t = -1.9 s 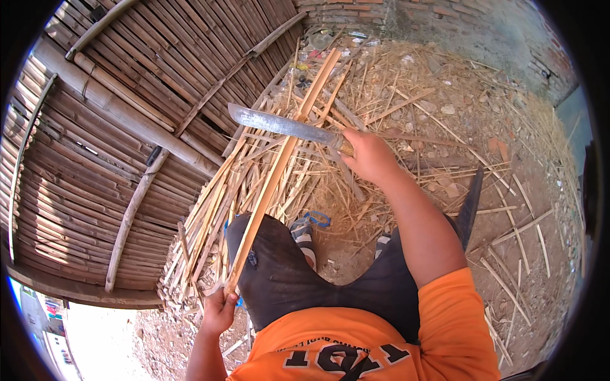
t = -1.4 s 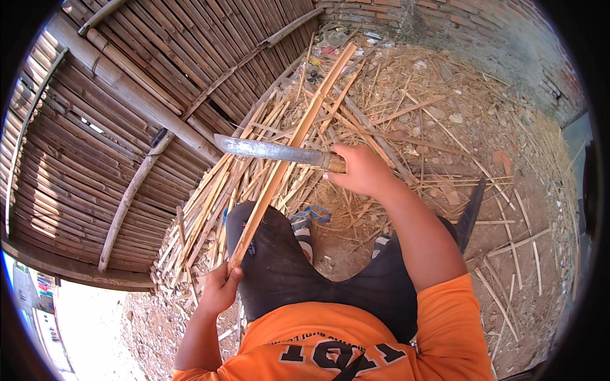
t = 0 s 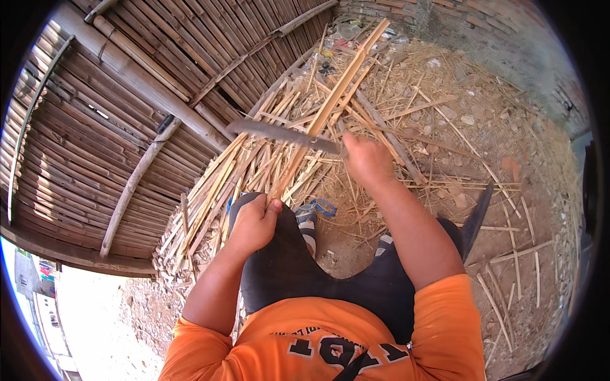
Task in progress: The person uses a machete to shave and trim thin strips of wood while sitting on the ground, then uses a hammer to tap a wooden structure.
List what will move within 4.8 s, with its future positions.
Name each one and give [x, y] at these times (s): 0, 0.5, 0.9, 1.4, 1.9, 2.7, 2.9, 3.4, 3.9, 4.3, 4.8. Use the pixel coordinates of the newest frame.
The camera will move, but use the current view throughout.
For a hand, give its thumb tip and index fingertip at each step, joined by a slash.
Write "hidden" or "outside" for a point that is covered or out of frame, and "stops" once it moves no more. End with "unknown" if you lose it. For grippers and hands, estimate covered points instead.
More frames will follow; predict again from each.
machete with wooden handle: [291, 136] [287, 143] [315, 117] [337, 91] [326, 95] [281, 161] [327, 99] [306, 130] [297, 136] [272, 177] [283, 175]
long split bamboo strip: [319, 120] [321, 119] [327, 125] [329, 118] [335, 113] [339, 112] [332, 121] [334, 136] [308, 149] [307, 153] [304, 159]
left hand: [278, 201]/[269, 213] [275, 205]/[270, 216] [269, 208]/[259, 216] [254, 207]/[243, 213] [274, 203]/[260, 214] [281, 211]/[270, 223] [267, 221]/[253, 232] [253, 228]/[245, 236] [228, 246]/[220, 254] [233, 254]/[232, 263] [227, 263]/[228, 272]
right hand: [353, 149]/[351, 145] [343, 166]/[341, 148] [362, 154]/[363, 141] [368, 141]/[374, 128] [368, 145]/[371, 124] [349, 177]/[348, 160] [374, 147]/[377, 134] [365, 153]/[365, 140] [351, 150]/[348, 134] [329, 171]/[326, 160] [345, 167]/[338, 153]

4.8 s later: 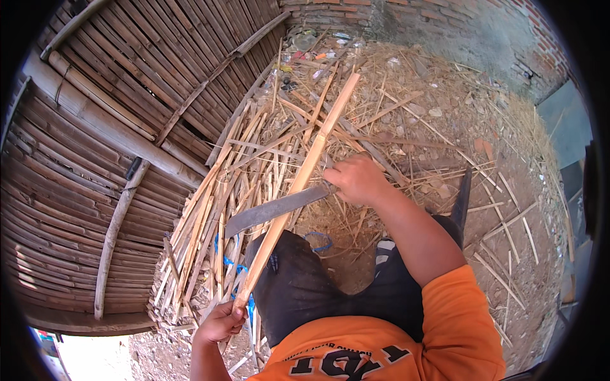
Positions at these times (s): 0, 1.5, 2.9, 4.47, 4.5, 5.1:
machete with wooden handle: [279, 206] [282, 164] [324, 126] [330, 122] [317, 137] [302, 154]
long split bamboo strip: [297, 186] [308, 154] [350, 161] [317, 181] [315, 182] [306, 151]
left hand: [241, 309]/[244, 317] [283, 253]/[287, 265] [297, 291]/[288, 289] [245, 307]/[247, 317] [247, 306]/[249, 317] [259, 285]/[268, 302]
right hand: [342, 187]/[332, 174] [345, 184]/[342, 167] [379, 164]/[376, 144] [378, 160]/[378, 146] [372, 165]/[371, 150] [362, 178]/[359, 162]

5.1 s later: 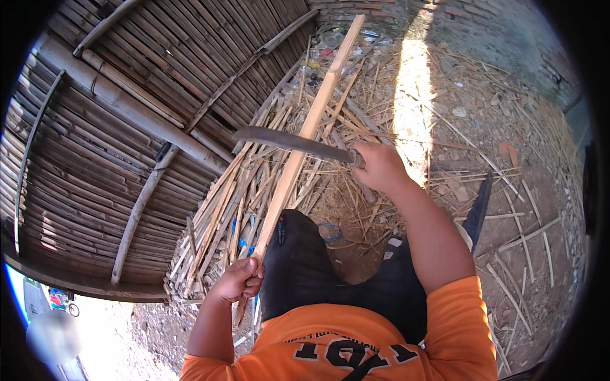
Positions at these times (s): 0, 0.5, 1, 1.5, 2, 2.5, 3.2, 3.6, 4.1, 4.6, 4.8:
machete with wooden handle: [300, 144] [313, 118] [319, 119] [324, 111] [326, 115] [343, 96] [288, 158] [356, 87] [354, 90] [329, 112] [316, 127]
long split bamboo strip: [304, 141] [314, 148] [315, 146] [313, 143] [312, 149] [308, 162] [306, 156] [308, 164] [304, 163] stops
left hand: [250, 258]/[258, 276] [264, 255]/[269, 273] [267, 250]/[260, 257] [257, 243]/[247, 243] [260, 248]/[251, 256] [231, 266]/[224, 263] [231, 268]/[224, 267] [226, 273]/[220, 270] [225, 274]/[219, 271] [222, 273]/[217, 268] [228, 272]/[223, 268]
right hand: [357, 168]/[355, 153] [364, 155]/[365, 144] [371, 157]/[373, 145] [371, 154]/[374, 146] [367, 158]/[369, 148] [372, 146]/[378, 131] [350, 175]/[349, 160] [382, 139]/[390, 128] [370, 149]/[377, 146] [360, 172]/[367, 175] [348, 187]/[356, 187]

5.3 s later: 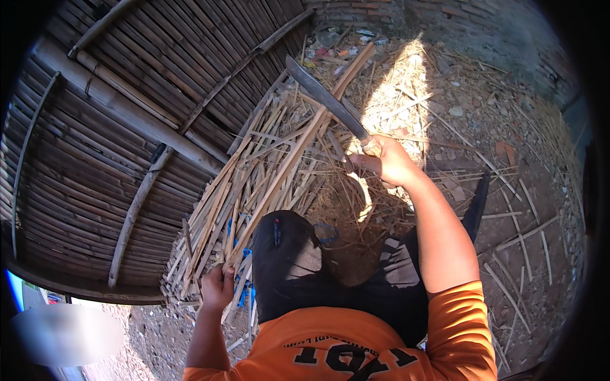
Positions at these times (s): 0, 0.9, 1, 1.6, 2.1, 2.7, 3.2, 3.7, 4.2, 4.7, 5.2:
machete with wooden handle: [332, 104] [270, 176] [299, 133] [302, 131] [284, 176] [300, 143] [270, 202] [265, 198] [280, 165] [305, 135] [327, 108]
long split bamboo strip: [295, 157] [288, 139] [297, 142] [308, 152] [307, 156] [314, 165] [296, 146] [298, 148] [303, 156] stops
left hand: [232, 269]/[228, 273] [246, 257]/[251, 267] [245, 262]/[248, 271] [246, 264]/[242, 274] [240, 268]/[235, 278] [245, 268]/[237, 279] [247, 262]/[246, 272] [247, 261]/[248, 272] [246, 269]/[245, 278] [237, 268]/[230, 274] [230, 269]/[225, 269]
right hand: [353, 160]/[362, 153] [326, 207]/[327, 183] [345, 174]/[348, 153] [356, 160]/[366, 150] [344, 185]/[347, 168] [353, 171]/[357, 157] [330, 190]/[332, 182] [323, 199]/[325, 187] [336, 186]/[340, 173] [352, 171]/[356, 157] [361, 156]/[368, 149]

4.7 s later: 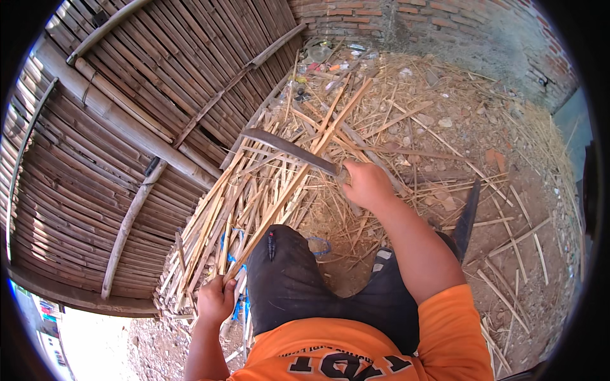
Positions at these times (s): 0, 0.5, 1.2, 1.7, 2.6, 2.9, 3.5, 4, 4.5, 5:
machete with wooden handle: [297, 151] [319, 125] [386, 101] [419, 99] [406, 67] [403, 68] [417, 90] [334, 133] [311, 150] [321, 214]
long split bamboo strip: [296, 180] [295, 176] [301, 182] [326, 177] [374, 133] [374, 128] [274, 151] [242, 147] [206, 166] [198, 183]
left hand: [232, 281]/[225, 287] [225, 282]/[219, 282] [227, 283]/[222, 282] [239, 260]/[235, 258] [378, 103]/[379, 94] [385, 102]/[381, 102] [241, 94]/[233, 80] [196, 83]/[219, 89] [143, 120]/[164, 113] [131, 148]/[145, 152]
right hand: [344, 185]/[347, 172] [352, 171]/[359, 164] [365, 140]/[368, 143] [384, 124]/[388, 129] [371, 133]/[381, 124] [373, 137]/[381, 129] [387, 123]/[394, 130] [349, 171]/[363, 157] [315, 192]/[330, 189] [323, 239]/[333, 234]

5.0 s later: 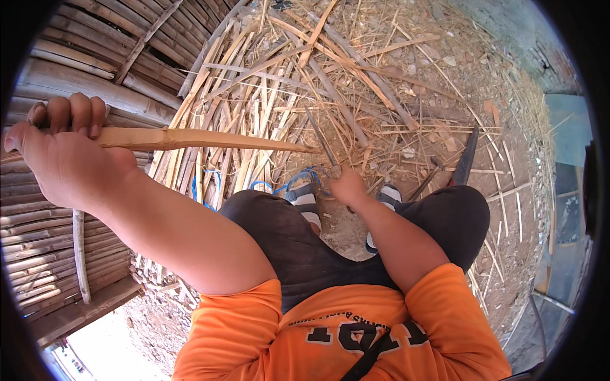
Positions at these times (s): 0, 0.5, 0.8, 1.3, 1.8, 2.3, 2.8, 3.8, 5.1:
machete with wooden handle: [324, 146] [312, 155] [289, 119] [288, 100] [295, 103] [300, 115] [314, 131] [311, 134] [294, 115]
long split bamboo strip: [164, 139] [175, 134] [184, 133] [202, 124] [205, 125] [208, 134] [211, 134] [209, 135] [204, 128]
left hand: [24, 121]/[50, 115] [32, 152]/[68, 129] [39, 135]/[63, 132] [43, 93]/[55, 113] [38, 107]/[56, 132] [34, 143]/[48, 162] [34, 140]/[49, 162] [31, 139]/[47, 159] [42, 125]/[46, 139]
right hand: [330, 179]/[339, 170] [318, 187]/[325, 178] [307, 178]/[315, 167] [305, 168]/[313, 156] [306, 167]/[316, 157] [315, 165]/[322, 154] [325, 172]/[332, 162] [327, 177]/[333, 167] [310, 162]/[317, 153]

